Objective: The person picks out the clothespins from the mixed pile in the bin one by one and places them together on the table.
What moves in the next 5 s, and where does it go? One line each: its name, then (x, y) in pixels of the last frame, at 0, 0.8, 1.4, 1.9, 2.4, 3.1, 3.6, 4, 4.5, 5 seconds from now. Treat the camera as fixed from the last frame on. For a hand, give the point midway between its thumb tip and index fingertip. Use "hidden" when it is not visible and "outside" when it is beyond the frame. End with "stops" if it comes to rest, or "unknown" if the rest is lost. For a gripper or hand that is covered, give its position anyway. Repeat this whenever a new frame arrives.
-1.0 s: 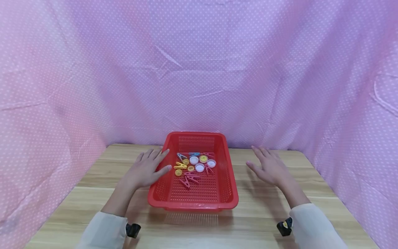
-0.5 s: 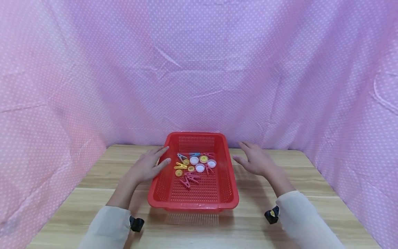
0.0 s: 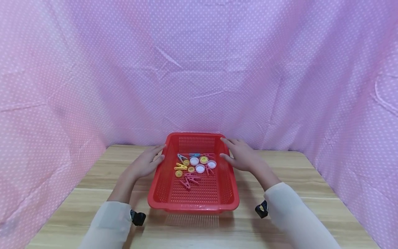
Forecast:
pink clothespin: (209, 169) (209, 169) (209, 169) (209, 169) (209, 169) (204, 171) (199, 171) (201, 172) (201, 174) (202, 169)
right hand: (220, 149) (209, 150) (204, 152) (201, 159) (202, 169) (200, 173) (198, 175) (200, 178) (201, 179) (203, 173)

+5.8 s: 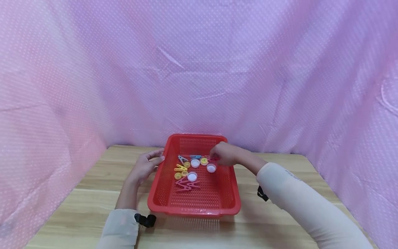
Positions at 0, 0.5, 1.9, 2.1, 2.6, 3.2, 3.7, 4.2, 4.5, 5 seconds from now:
pink clothespin: (212, 160) (224, 153) (270, 159) (275, 162) (288, 167) (290, 169) stops
right hand: (212, 163) (225, 157) (270, 165) (275, 167) (287, 171) (289, 172) (290, 169) (270, 156) (252, 150) (227, 153)

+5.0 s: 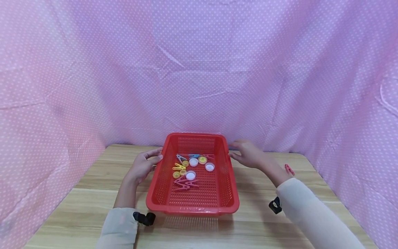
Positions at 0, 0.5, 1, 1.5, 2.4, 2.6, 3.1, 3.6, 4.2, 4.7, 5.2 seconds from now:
pink clothespin: (192, 183) (192, 183) (192, 183) (192, 183) (191, 184) (192, 184) (194, 185) (195, 182) (204, 168) (224, 151) (255, 145)
right hand: (227, 152) (207, 160) (196, 173) (193, 181) (193, 191) (194, 190) (192, 191) (195, 187) (203, 171) (224, 154) (255, 148)

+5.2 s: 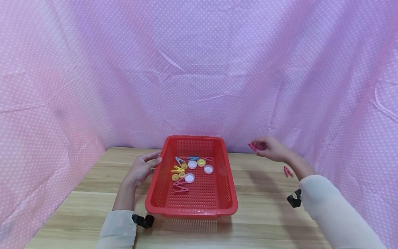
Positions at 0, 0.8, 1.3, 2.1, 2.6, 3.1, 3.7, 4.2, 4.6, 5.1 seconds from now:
pink clothespin: (254, 147) (277, 160) (280, 166) (280, 169) stops
right hand: (254, 150) (276, 163) (277, 173) (279, 174) (288, 173) (290, 174) (289, 170) (278, 156) (256, 148) (220, 157)

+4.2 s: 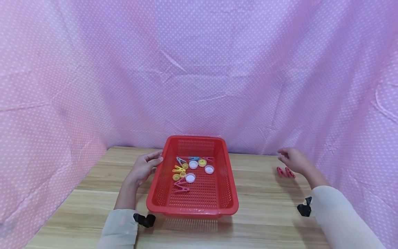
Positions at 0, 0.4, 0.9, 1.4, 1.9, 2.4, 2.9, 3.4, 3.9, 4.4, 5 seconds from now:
pink clothespin: (182, 189) (182, 189) (182, 189) (182, 189) (182, 189) (181, 188) (184, 189) (193, 191) (198, 188) stops
right hand: (279, 157) (257, 149) (221, 158) (199, 174) (189, 191) (188, 197) (190, 200) (195, 194) stops

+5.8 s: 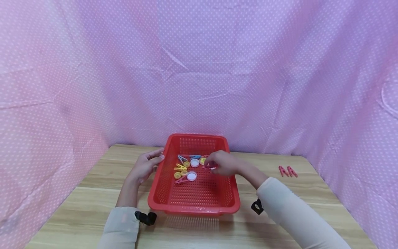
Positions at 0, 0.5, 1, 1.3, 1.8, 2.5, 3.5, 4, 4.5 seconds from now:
pink clothespin: (210, 168) (224, 154) (254, 154) (266, 160) (271, 168) (272, 171) stops
right hand: (206, 171) (224, 158) (253, 158) (264, 162) (270, 170) (272, 177) (271, 160) (246, 151) (215, 158)

